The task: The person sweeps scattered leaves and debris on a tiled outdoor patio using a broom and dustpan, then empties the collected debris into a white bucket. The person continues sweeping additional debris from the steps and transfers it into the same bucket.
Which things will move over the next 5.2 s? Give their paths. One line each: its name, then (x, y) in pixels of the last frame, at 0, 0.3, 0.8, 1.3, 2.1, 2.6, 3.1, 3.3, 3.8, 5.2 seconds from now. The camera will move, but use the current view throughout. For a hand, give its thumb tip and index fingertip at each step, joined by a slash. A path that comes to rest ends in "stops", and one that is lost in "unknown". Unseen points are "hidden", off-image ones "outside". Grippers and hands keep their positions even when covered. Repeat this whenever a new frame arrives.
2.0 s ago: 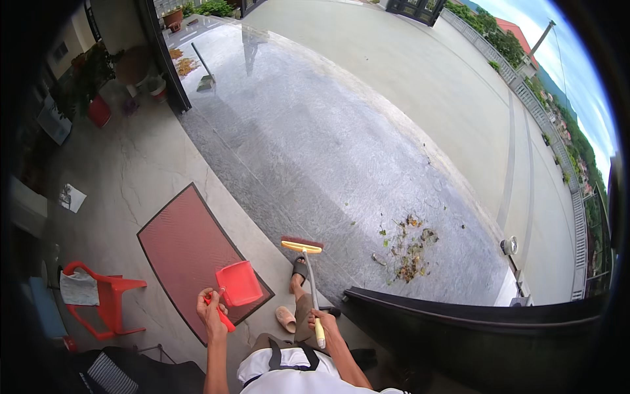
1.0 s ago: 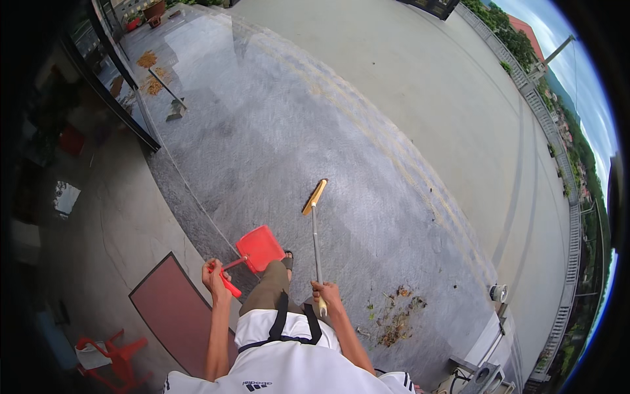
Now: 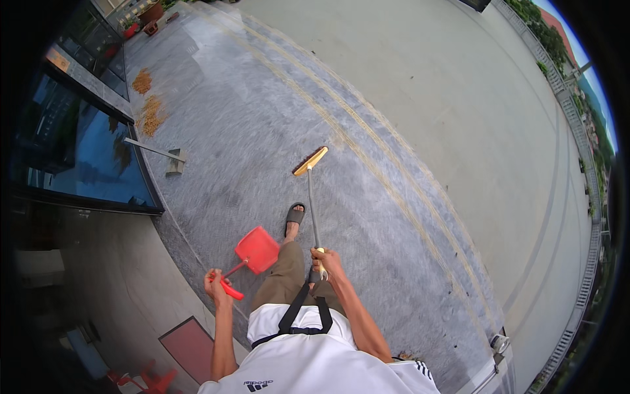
red long-handled dustpan: (254, 253) (259, 196) (270, 128) (278, 128) (274, 216) (279, 215) (367, 207) (412, 222) (477, 285) (450, 354)
yellow broom with grey handle: (313, 202) (303, 162) (295, 107) (334, 150) (374, 260) (360, 207) (417, 265) (439, 304) (456, 353) outside
left hand: (217, 270)/(214, 269) (211, 215)/(209, 216) (214, 151)/(211, 154) (229, 142)/(226, 144) (212, 211)/(210, 212) (229, 196)/(225, 194) (333, 196)/(326, 190) (397, 206)/(391, 198) (484, 259)/(483, 250) (480, 333)/(479, 331)
right hand: (313, 248)/(314, 252) (297, 194)/(299, 197) (299, 127)/(298, 131) (338, 181)/(333, 184) (350, 270)/(350, 273) (348, 244)/(346, 243) (406, 290)/(403, 288) (427, 325)/(422, 323) (444, 346)/(441, 347) outside

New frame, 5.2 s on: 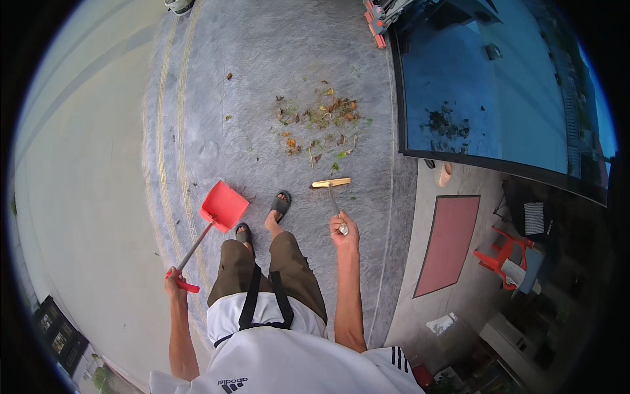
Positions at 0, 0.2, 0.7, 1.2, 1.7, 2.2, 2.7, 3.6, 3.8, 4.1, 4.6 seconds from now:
red long-handled dustpan: (222, 210) (217, 208) (199, 208) (203, 203) (216, 156) (228, 111) (265, 84) (278, 63) (271, 68) (270, 77) (261, 60)
yellow broom with grey handle: (334, 200) (333, 183) (267, 191) (264, 198) (295, 130) (359, 106) (383, 129) (298, 91) (296, 90) (311, 77) (329, 52)
pile of leaves and debris: (323, 120) (323, 120) (323, 120) (323, 120) (323, 120) (323, 120) (323, 120) (298, 59) (287, 57) (280, 68) (270, 53)
left hand: (172, 266)/(174, 266) (170, 268)/(172, 269) (163, 273)/(167, 277) (169, 262)/(171, 264) (168, 200)/(167, 202) (186, 118)/(181, 123) (243, 82)/(235, 87) (280, 64)/(273, 68) (261, 67)/(253, 71) (228, 81)/(222, 86) (241, 76)/(234, 83)
right hand: (342, 211)/(341, 214) (335, 218)/(333, 220) (284, 252)/(287, 251) (292, 226)/(292, 227) (307, 184)/(314, 178) (335, 155)/(344, 157) (366, 150)/(368, 155) (292, 137)/(293, 139) (301, 138)/(299, 139) (309, 133)/(316, 129) (322, 91)/(326, 89)

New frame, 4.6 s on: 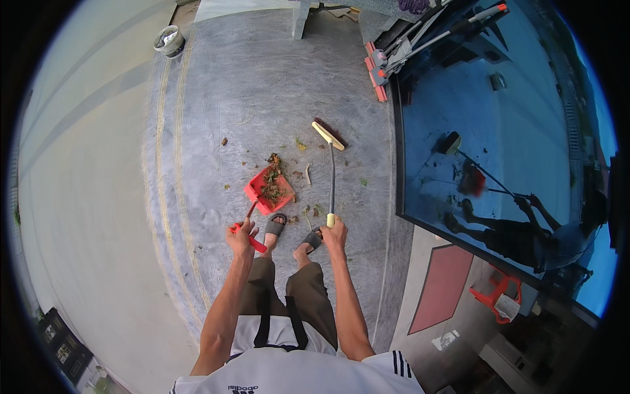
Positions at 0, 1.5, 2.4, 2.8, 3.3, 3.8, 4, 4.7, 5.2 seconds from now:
red long-handled dustpan: (264, 194) (263, 202) (269, 206) (279, 205) (290, 207) (286, 207) (273, 211) (233, 218) (232, 213)
yellow broom with grey handle: (333, 174) (318, 227) (300, 236) (378, 218) (380, 228) (354, 265) (335, 271) (247, 256) (239, 236)
pile of leaves and debris: (272, 184) (274, 199) (275, 202) (284, 202) (292, 204) (290, 206) (277, 210) (238, 217) (240, 212)
left hand: (246, 218)/(241, 223) (234, 218)/(228, 222) (233, 209)/(227, 213) (242, 211)/(237, 215) (258, 213)/(251, 217) (244, 224)/(237, 226) (230, 218)/(225, 220) (228, 225)/(221, 227) (208, 231)/(203, 234)
right hand: (325, 227)/(328, 221) (325, 297)/(330, 284) (313, 305)/(317, 294) (366, 270)/(370, 261) (373, 283)/(376, 277) (340, 313)/(342, 308) (319, 314)/(320, 311) (245, 300)/(246, 299) (259, 312)/(265, 297)

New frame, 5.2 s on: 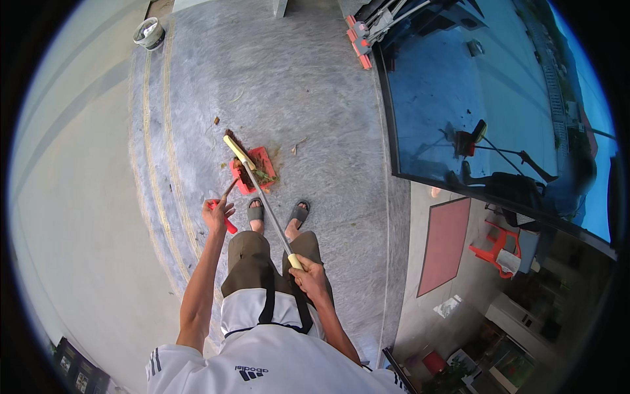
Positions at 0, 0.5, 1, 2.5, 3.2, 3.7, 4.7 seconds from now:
red long-handled dustpan: (247, 174) (249, 171) (243, 172) (184, 198) (166, 226) (154, 217) (169, 165)
yellow broom with grey handle: (260, 193) (340, 161) (281, 193) (203, 215) (261, 238) (192, 233) (301, 105)
pile of leaves and debris: (256, 172) (254, 167) (247, 168) (184, 197) (166, 223) (153, 214) (169, 163)
left hand: (223, 196)/(218, 201) (220, 194)/(215, 200) (224, 189)/(219, 195) (160, 218)/(159, 222) (138, 253)/(140, 257) (129, 251)/(130, 255) (127, 215)/(131, 220)
right hand: (292, 270)/(294, 255) (351, 218)/(351, 207) (310, 243)/(307, 237) (250, 277)/(251, 261) (259, 282)/(263, 276) (208, 274)/(209, 269) (290, 146)/(294, 144)

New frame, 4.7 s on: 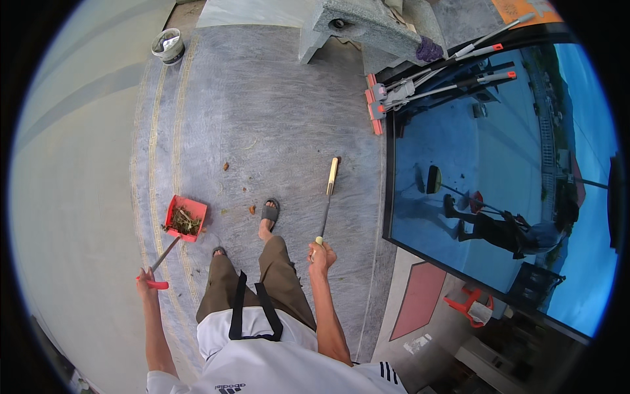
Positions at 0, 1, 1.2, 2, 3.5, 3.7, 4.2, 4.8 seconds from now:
red long-handled dustpan: (183, 223) (173, 192) (161, 197) (149, 193) (134, 130) (120, 147) (114, 187) (137, 205)
yellow broom with grey handle: (327, 204) (218, 177) (201, 178) (244, 99) (198, 81) (181, 114) (184, 181) (197, 230)
pile of leaves and debris: (183, 220) (173, 189) (160, 194) (148, 191) (135, 128) (119, 145) (113, 185) (137, 203)
left hand: (139, 267)/(144, 273) (137, 255)/(143, 258) (131, 256)/(136, 259) (126, 241)/(130, 245) (98, 194)/(101, 200) (91, 210)/(93, 215) (89, 234)/(91, 238) (100, 233)/(101, 237)
right hand: (312, 243)/(316, 241) (240, 226)/(243, 214) (232, 233)/(236, 221) (237, 150)/(248, 145) (211, 116)/(216, 112) (200, 158)/(204, 152) (213, 234)/(213, 229) (215, 292)/(218, 281)

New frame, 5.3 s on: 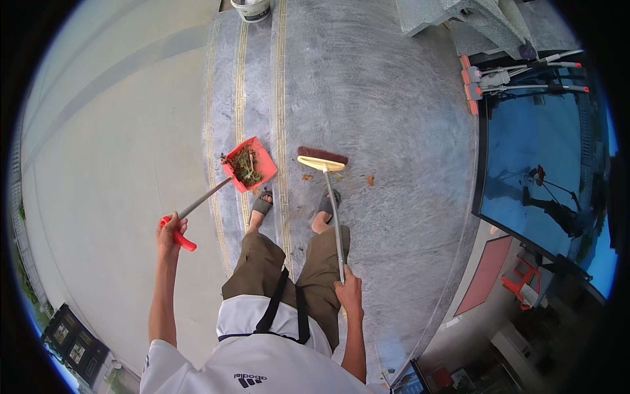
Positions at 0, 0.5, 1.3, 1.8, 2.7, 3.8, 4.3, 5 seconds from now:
red long-handled dustpan: (244, 168) (223, 172) (247, 177) (275, 185) (244, 190) (271, 227) (270, 224) (265, 216)
yellow broom with grey handle: (333, 201) (290, 171) (309, 219) (388, 225) (278, 235) (354, 313) (309, 313) (258, 274)
pile of leaves and debris: (245, 165) (224, 169) (252, 175) (281, 182) (250, 188) (277, 226) (275, 222) (271, 216)
left hand: (172, 212)/(171, 217) (168, 213)/(167, 216) (196, 204)/(192, 207) (221, 205)/(215, 208) (213, 206)/(207, 207) (217, 235)/(211, 233) (216, 236)/(209, 237) (213, 231)/(208, 231)
right hand: (337, 282)/(343, 266) (284, 233)/(294, 220) (305, 299)/(315, 285) (353, 282)/(363, 273) (264, 280)/(267, 272) (319, 335)/(328, 329) (281, 327)/(281, 327) (253, 320)/(255, 307)

